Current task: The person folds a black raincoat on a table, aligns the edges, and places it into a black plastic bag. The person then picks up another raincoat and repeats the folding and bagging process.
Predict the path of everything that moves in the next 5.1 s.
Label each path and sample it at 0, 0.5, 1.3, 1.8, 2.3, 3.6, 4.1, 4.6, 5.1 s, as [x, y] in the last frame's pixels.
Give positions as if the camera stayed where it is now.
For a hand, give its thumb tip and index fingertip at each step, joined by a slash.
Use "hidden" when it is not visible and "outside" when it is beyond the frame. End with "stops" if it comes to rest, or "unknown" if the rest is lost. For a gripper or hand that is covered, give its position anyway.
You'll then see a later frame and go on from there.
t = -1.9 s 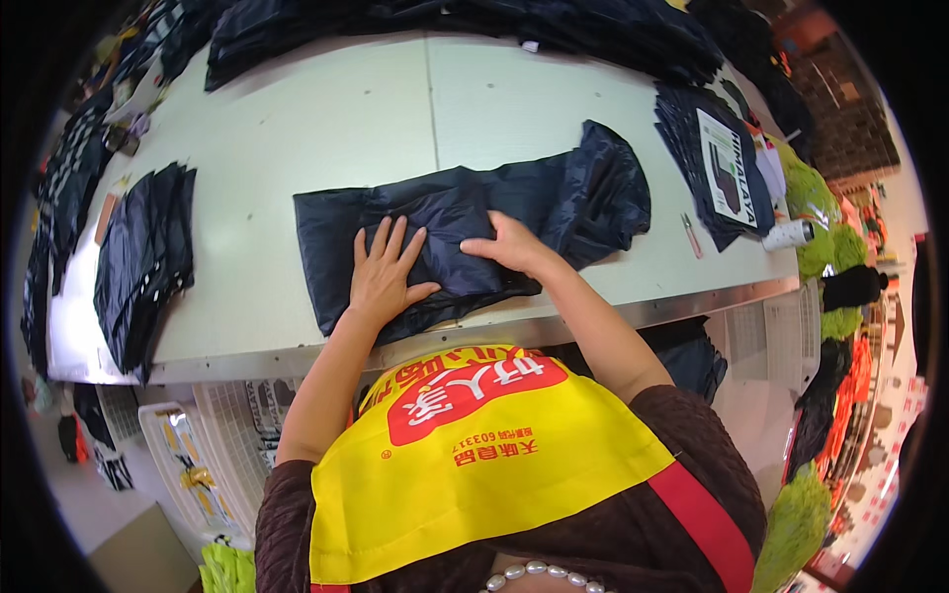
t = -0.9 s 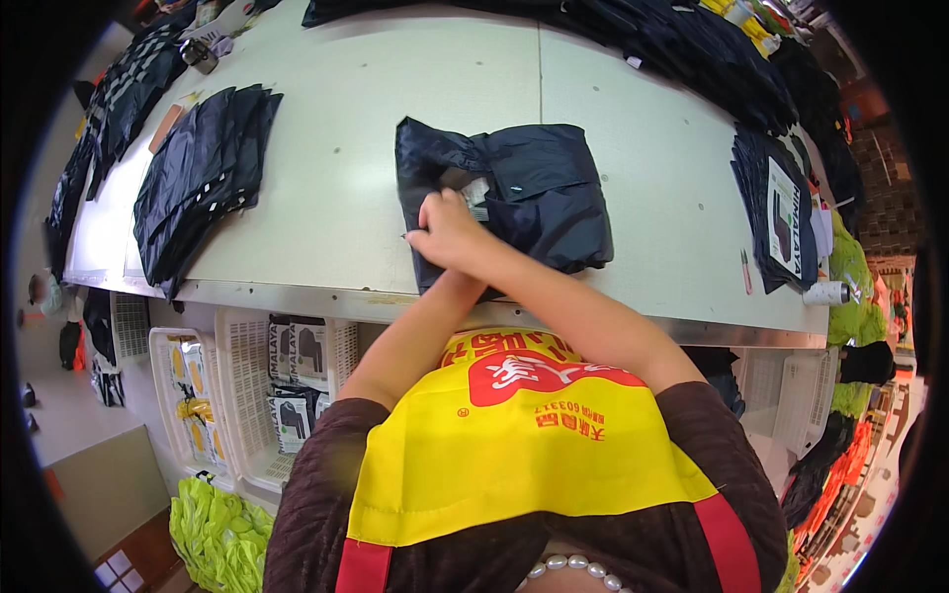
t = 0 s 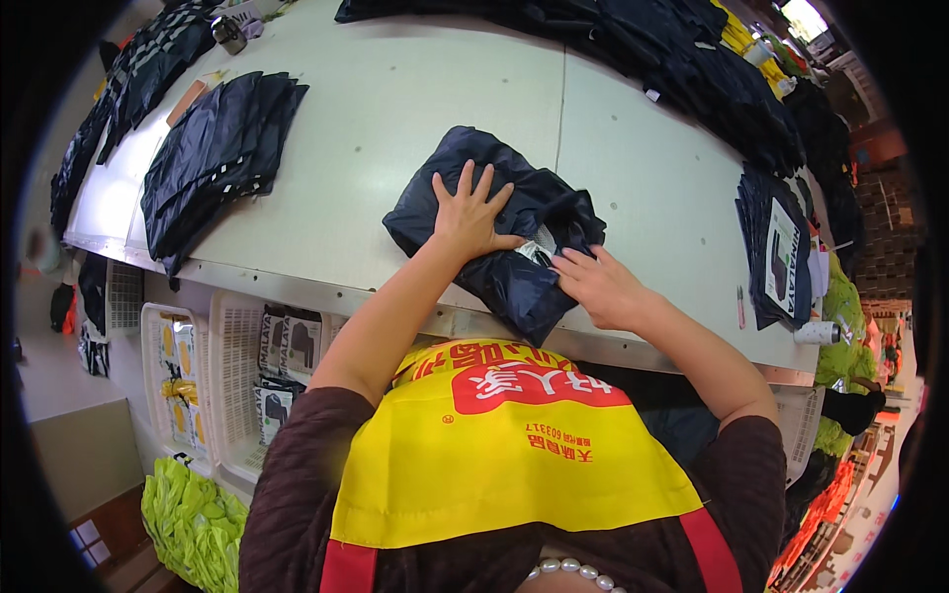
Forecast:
dark navy raincoat: [501, 230] [511, 236] [528, 229] [531, 246] [669, 275] [579, 271] [578, 279] [596, 277] [642, 269]
black bag with HIMALAYA label: [211, 156] [211, 156] [211, 156] [211, 156] [204, 158] [462, 174] [454, 163] [554, 161] [608, 185]
left hand: [520, 239]/[510, 183] [518, 247]/[509, 199] [489, 271]/[494, 252] [517, 239]/[532, 233] [243, 150]/[240, 155] [467, 217]/[464, 215] [532, 233]/[539, 225] [503, 303]/[485, 238] [515, 298]/[522, 284]
right hand: [580, 290]/[566, 277] [520, 198]/[547, 160] [534, 194]/[553, 193] [535, 271]/[536, 189] [665, 276]/[691, 249] [588, 284]/[579, 209] [552, 263]/[556, 208] [582, 235]/[574, 198] [605, 222]/[605, 195]

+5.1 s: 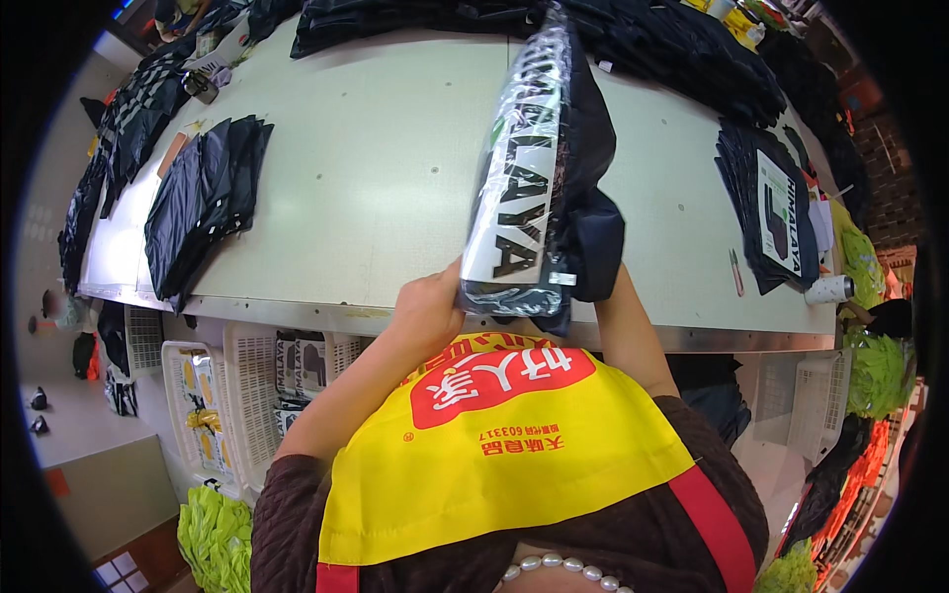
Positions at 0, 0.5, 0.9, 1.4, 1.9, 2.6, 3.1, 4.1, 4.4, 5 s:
dark navy raincoat: [593, 245] [537, 253] [510, 220] [492, 230] [497, 228] [503, 233] [524, 238] [515, 237] [529, 237] [533, 266]
black bag with HIMALAYA label: [537, 163] [524, 157] [525, 149] [527, 158] [509, 151] [505, 149] [499, 152] [505, 143] [519, 139] [513, 146]
left hand: [459, 294]/[466, 279] [474, 308]/[466, 301] [502, 253]/[506, 278] [495, 273]/[496, 267] [501, 271]/[491, 290] [467, 198]/[471, 192] [460, 218]/[462, 211] [505, 190]/[515, 175] [511, 190]/[518, 175] [539, 212]/[534, 203]
right hand: [542, 202]/[540, 175] [543, 177]/[547, 161] [525, 184]/[536, 184] [508, 247]/[490, 210] [510, 234]/[493, 215] [480, 255]/[494, 203] [475, 234]/[483, 232] [516, 203]/[516, 197] [513, 217]/[515, 208] [515, 177]/[517, 166]

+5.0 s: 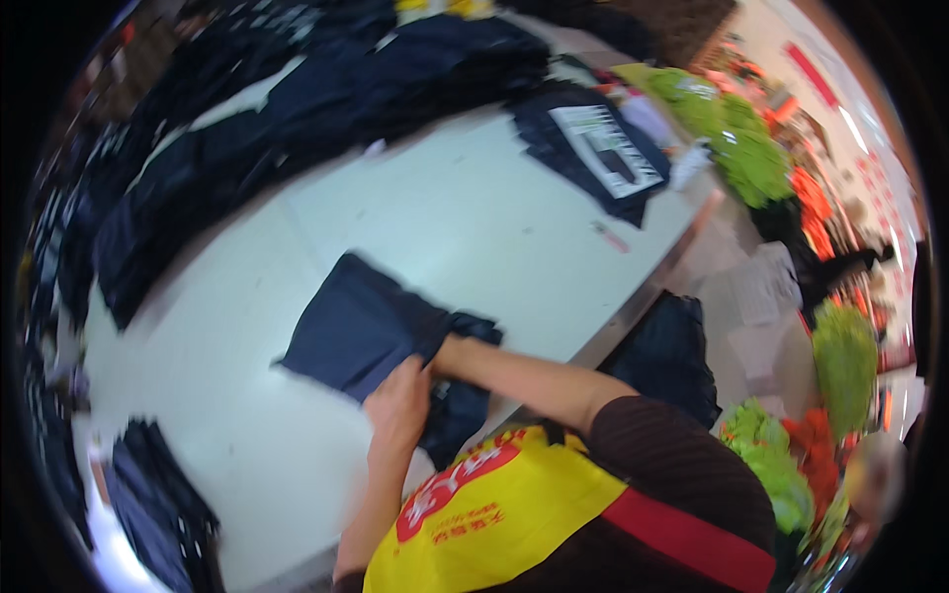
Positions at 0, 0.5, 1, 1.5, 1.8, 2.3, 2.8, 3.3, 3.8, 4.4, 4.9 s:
dark navy raincoat: [454, 397] [457, 393] [451, 405] [444, 410] [439, 411] [423, 398] [389, 396] [411, 386] [387, 382] [379, 388] [404, 379]
black bag with HIMALAYA label: [363, 334] [358, 348] [374, 346] [381, 346] [384, 355] [388, 357] [391, 342] [384, 342] [375, 338] [369, 314] [364, 332]
left hand: [427, 368]/[418, 364] [440, 388]/[431, 392] [405, 415]/[398, 403] [384, 418]/[382, 409] [384, 413]/[370, 403] [402, 465]/[396, 461] [405, 425]/[388, 410] [380, 424]/[378, 425] [380, 421]/[371, 423] [379, 413]/[359, 403] [386, 426]/[376, 423]
right hand: [380, 336]/[374, 322] [366, 328]/[360, 309] [363, 326]/[356, 303] [451, 436]/[420, 387] [442, 434]/[412, 395] [441, 403]/[398, 381] [420, 400]/[375, 369] [436, 385]/[410, 383] [421, 390]/[375, 380] [402, 381]/[362, 377] [408, 398]/[377, 403]

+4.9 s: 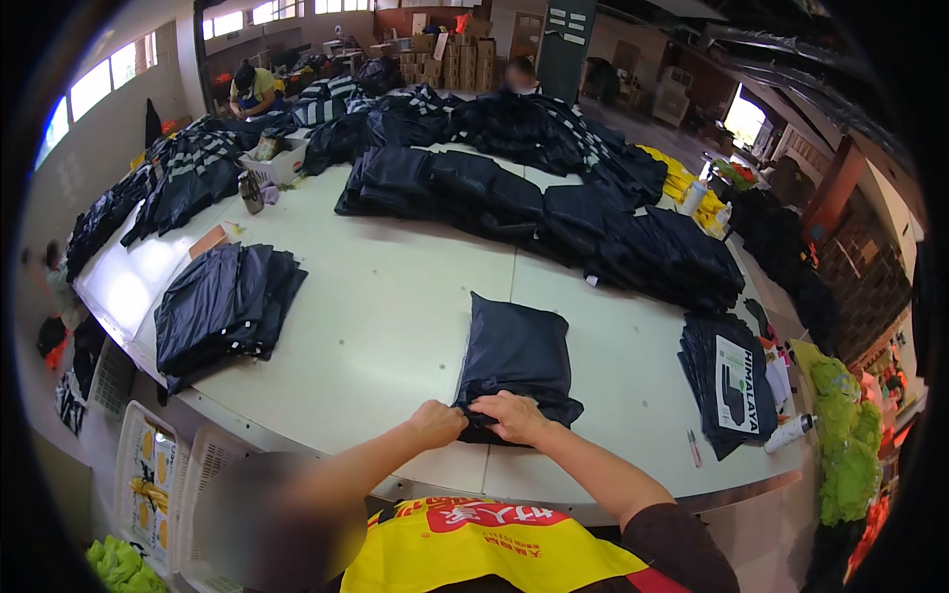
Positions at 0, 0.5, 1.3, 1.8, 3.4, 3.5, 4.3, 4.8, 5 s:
dark navy raincoat: [504, 412] [471, 404] [485, 391] [481, 407] [500, 417] [500, 417] [512, 434] stops
black bag with HIMALAYA label: [516, 360] [502, 364] [510, 378] [498, 388] [503, 387] [506, 386] [503, 400] stops
left hand: [457, 433]/[452, 426] [523, 453]/[524, 448] [534, 447]/[535, 441] [477, 438]/[459, 424] [475, 424]/[469, 408] [478, 423]/[473, 406] [484, 427]/[478, 426] stops
right hand: [493, 426]/[475, 409] [463, 400]/[449, 396] [522, 409]/[515, 373] [514, 417]/[521, 388] [519, 401]/[520, 400] [518, 404]/[518, 402] [555, 443]/[554, 447] [563, 438]/[560, 440] [559, 436]/[559, 438]

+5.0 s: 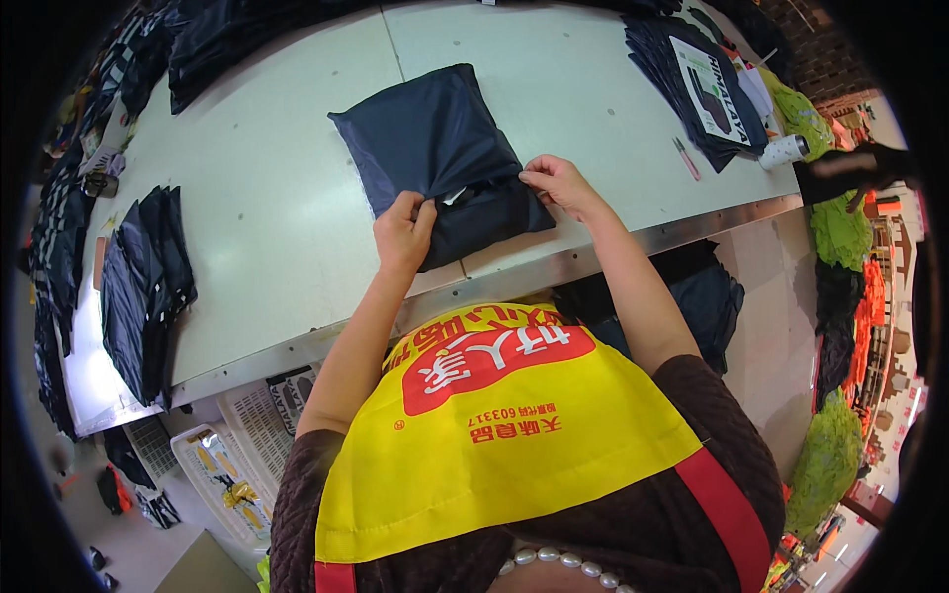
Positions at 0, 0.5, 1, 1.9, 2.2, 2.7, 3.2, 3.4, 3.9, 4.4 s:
black bag with HIMALAYA label: [439, 160] [446, 161] [457, 169] [435, 240] [436, 240] [431, 232] [326, 466] [334, 501] [341, 490] hidden
left hand: [430, 202]/[423, 204] [452, 221]/[447, 208] [408, 205]/[427, 218] [454, 226]/[439, 196] [431, 282]/[390, 264] [395, 341]/[368, 345] [333, 540]/[337, 534] [350, 551]/[354, 557] [411, 476]/[411, 478] [380, 377]/[375, 365]
right hand: [523, 175]/[524, 177] [481, 188]/[492, 192] [445, 284]/[438, 261] [545, 173]/[546, 133] [483, 233]/[474, 172] [503, 218]/[492, 193] [310, 472]/[301, 454] [319, 493]/[308, 479] [419, 421]/[413, 409] [553, 391]/[558, 388]

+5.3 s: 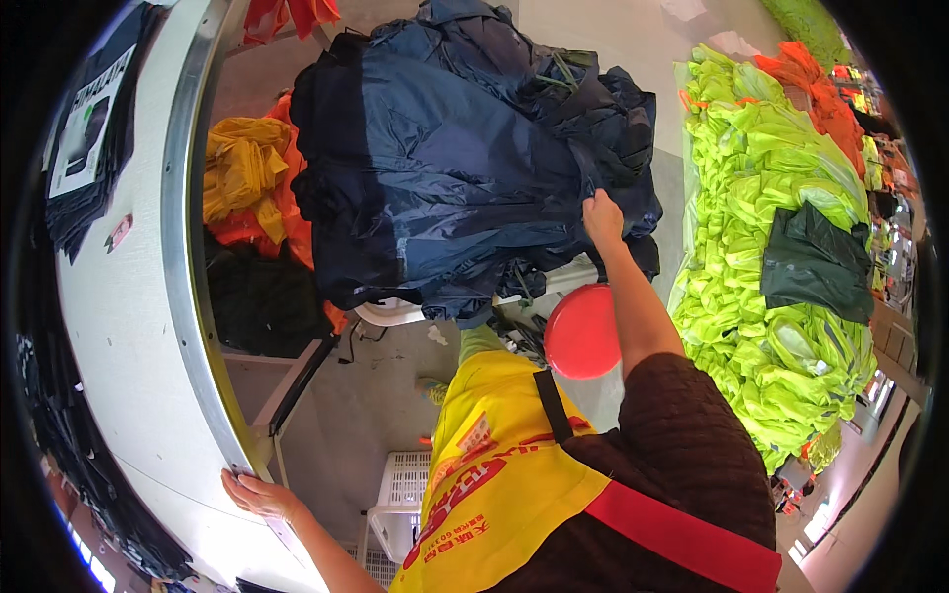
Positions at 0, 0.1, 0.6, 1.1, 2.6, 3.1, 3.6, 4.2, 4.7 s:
dark navy raincoat: [482, 185] [486, 191] [335, 554] outside outside [212, 493] [215, 513] [215, 487] [197, 508]
left hand: [239, 476]/[223, 470] [242, 473]/[226, 467] [409, 534]/[394, 518] outside/[330, 591] outside [212, 565]/[199, 580] [255, 533]/[242, 532] [200, 516]/[193, 514] [162, 454]/[148, 457]
right hand: [590, 203]/[593, 205] [592, 219]/[583, 219] outside outside outside [143, 462]/[110, 435] [164, 398]/[190, 378] [97, 370]/[82, 386] [133, 555]/[127, 539]

